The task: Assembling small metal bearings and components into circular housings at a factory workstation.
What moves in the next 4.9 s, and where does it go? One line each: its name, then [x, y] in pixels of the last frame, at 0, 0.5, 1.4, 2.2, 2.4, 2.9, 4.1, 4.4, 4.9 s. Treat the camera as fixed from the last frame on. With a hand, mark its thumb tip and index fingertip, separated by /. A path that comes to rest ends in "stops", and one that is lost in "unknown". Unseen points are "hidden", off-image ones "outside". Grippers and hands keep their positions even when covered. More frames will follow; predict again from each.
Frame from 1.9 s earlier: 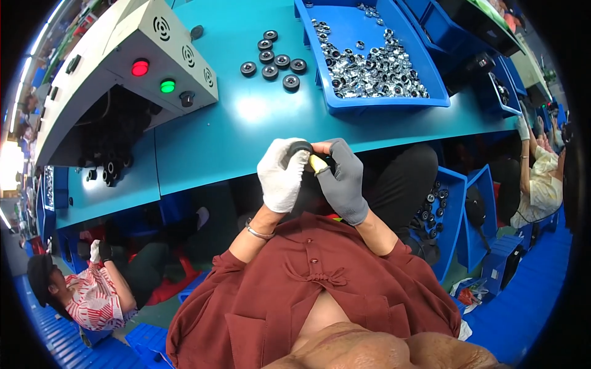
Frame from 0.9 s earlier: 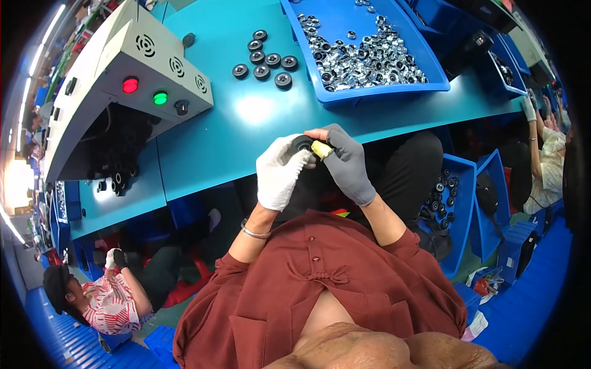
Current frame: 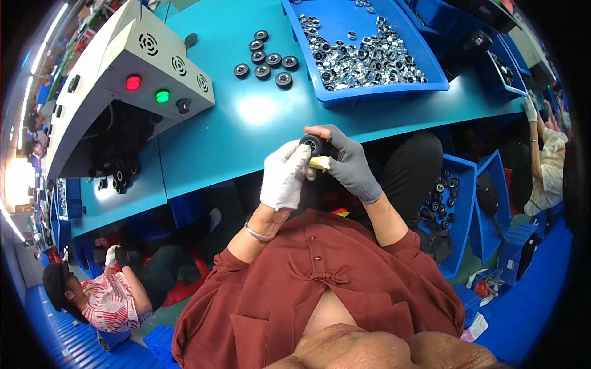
black rubber toy tire: [311, 146] [317, 147] [323, 146] [321, 149] [318, 151] [319, 151] [320, 147] [325, 147] [336, 137]
chrome wheel hub: [310, 147] [316, 147] hidden [321, 149] [318, 151] [319, 151] [322, 147] [326, 144] [334, 137]
left hand: [305, 147]/[314, 143] [307, 150]/[315, 156] [319, 150]/[323, 146] [302, 138]/[322, 138] [299, 138]/[321, 137] [299, 138]/[323, 140] [302, 140]/[320, 140] [311, 142]/[325, 141] [337, 158]/[326, 130]
right hand: [313, 162]/[307, 132] [316, 160]/[309, 131] [323, 158]/[323, 134] [323, 158]/[321, 138] [322, 161]/[318, 139] [326, 159]/[321, 138] [322, 157]/[319, 137] [325, 157]/[323, 135] [335, 148]/[330, 129]

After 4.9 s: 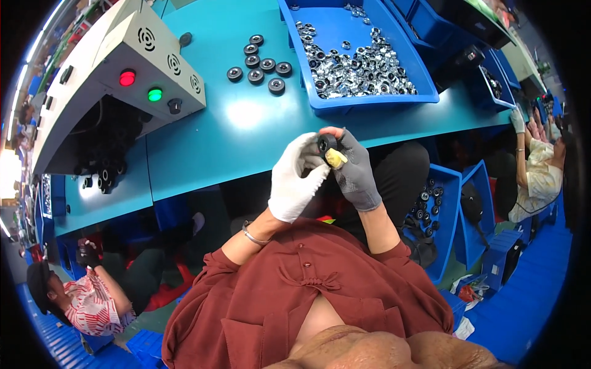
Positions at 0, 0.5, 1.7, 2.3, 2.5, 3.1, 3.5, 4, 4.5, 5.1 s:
black rubber toy tire: [327, 145] [319, 154] [310, 158] [310, 154] [310, 156] [306, 153] [311, 158] [311, 160] stops
chrome wheel hub: [324, 145] [319, 155] hidden [310, 159] [309, 158] [306, 153] [311, 158] [311, 161] stops
left hand: [327, 165]/[317, 138] [323, 166]/[321, 142] [319, 167]/[313, 153] [310, 164]/[309, 150] [302, 157]/[307, 145] [292, 151]/[308, 147] [301, 160]/[311, 153] [312, 168]/[310, 156] [312, 172]/[304, 147] [320, 174]/[313, 152]
right hand: [326, 155]/[321, 136] [323, 161]/[312, 147] [322, 158]/[319, 148] [322, 157]/[313, 147] [320, 163]/[310, 143] [327, 157]/[324, 141] [327, 162]/[320, 153] [321, 161]/[319, 159] [318, 159]/[315, 156] [320, 177]/[317, 153]

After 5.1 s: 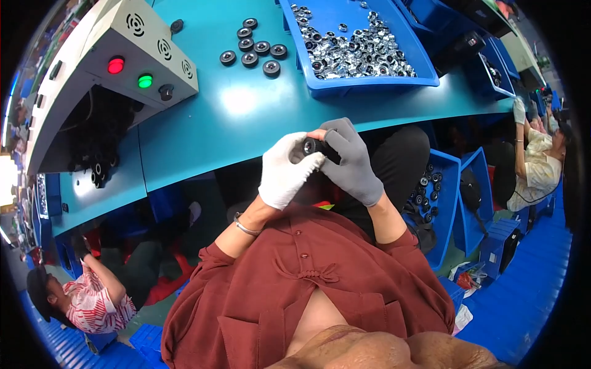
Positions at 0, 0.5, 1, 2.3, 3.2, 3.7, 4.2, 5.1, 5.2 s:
black rubber toy tire: [311, 147] [308, 144] [311, 147] [314, 137] [318, 165] [307, 178] [319, 157] [303, 131] [302, 130]
left hand: [318, 158]/[310, 135] [310, 148]/[317, 145] [306, 144]/[316, 143] [310, 146]/[313, 135] [318, 173]/[323, 163] [312, 183]/[315, 171] [318, 172]/[322, 154] [304, 133]/[300, 127] [304, 130]/[300, 125]
right hand: [318, 161]/[315, 137] [314, 155]/[309, 130] [316, 158]/[312, 134] [327, 143]/[319, 123] [325, 179]/[318, 159] [318, 192]/[308, 173] [332, 165]/[325, 153] [321, 142]/[317, 129] [320, 142]/[316, 128]

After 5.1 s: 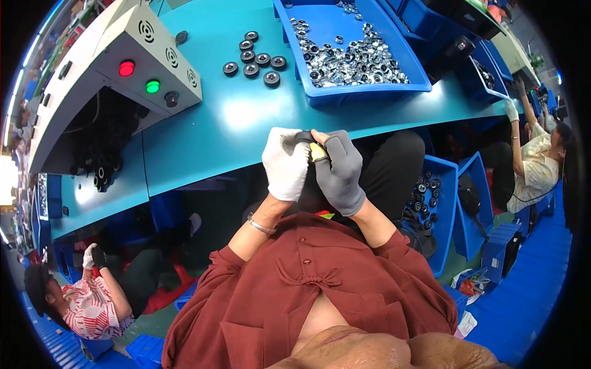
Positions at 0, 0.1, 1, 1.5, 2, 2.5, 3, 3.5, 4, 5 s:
black rubber toy tire: [303, 138] [302, 137] [304, 148] [305, 149] [299, 154] [303, 160] [308, 160] [304, 165] [296, 169] [296, 178]
chrome wheel hub: hidden hidden [308, 142] [320, 140] [325, 148] [308, 160] [311, 163] [306, 170] [297, 172] hidden
left hand: [304, 140]/[300, 134] [303, 138]/[300, 132] [305, 150]/[306, 132] [306, 147]/[305, 130] [301, 146]/[298, 140] [302, 153]/[300, 145] [308, 169]/[308, 151] [310, 173]/[305, 155] [300, 174]/[299, 166] [298, 181]/[301, 177]
right hand: [320, 149]/[316, 135] [319, 148]/[315, 134] [321, 146]/[315, 135] [332, 142]/[319, 131] [335, 147]/[321, 138] [323, 160]/[313, 146] [322, 164]/[321, 154] [314, 172]/[312, 152] [310, 174]/[305, 166] [315, 182]/[304, 171]

